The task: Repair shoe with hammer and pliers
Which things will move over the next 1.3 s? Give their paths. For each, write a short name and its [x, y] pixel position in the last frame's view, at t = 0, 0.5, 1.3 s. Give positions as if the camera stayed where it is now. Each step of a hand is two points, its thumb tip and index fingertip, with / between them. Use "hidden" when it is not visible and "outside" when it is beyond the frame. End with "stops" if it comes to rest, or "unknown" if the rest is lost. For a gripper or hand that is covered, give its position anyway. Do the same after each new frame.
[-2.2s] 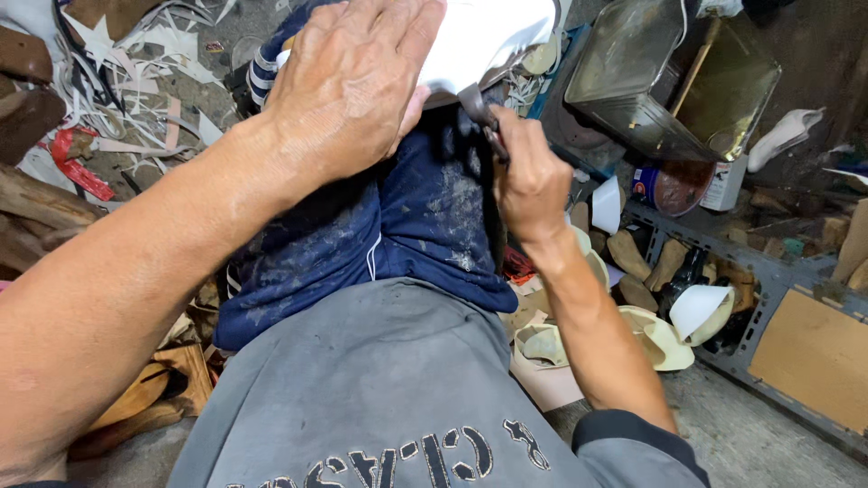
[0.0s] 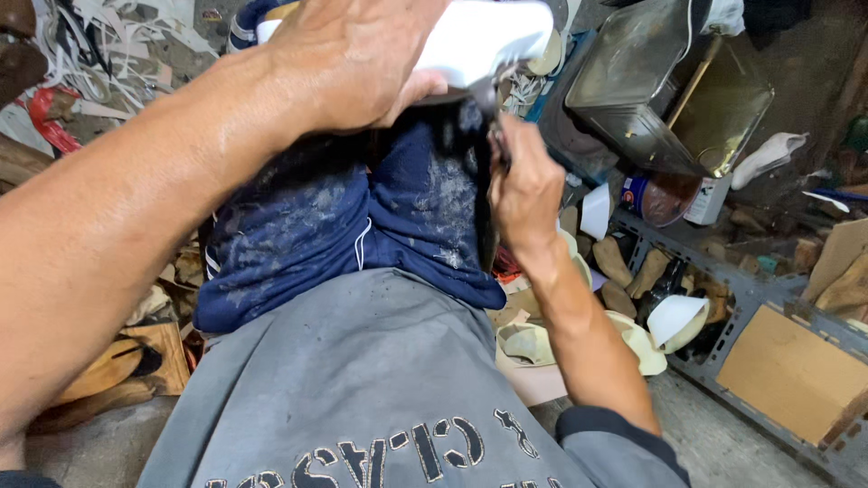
white shoe on a wooden last: [427, 47] [397, 49] [406, 52]
right hand: [505, 148]/[497, 127] [486, 176]/[494, 181] [531, 145]/[522, 129]

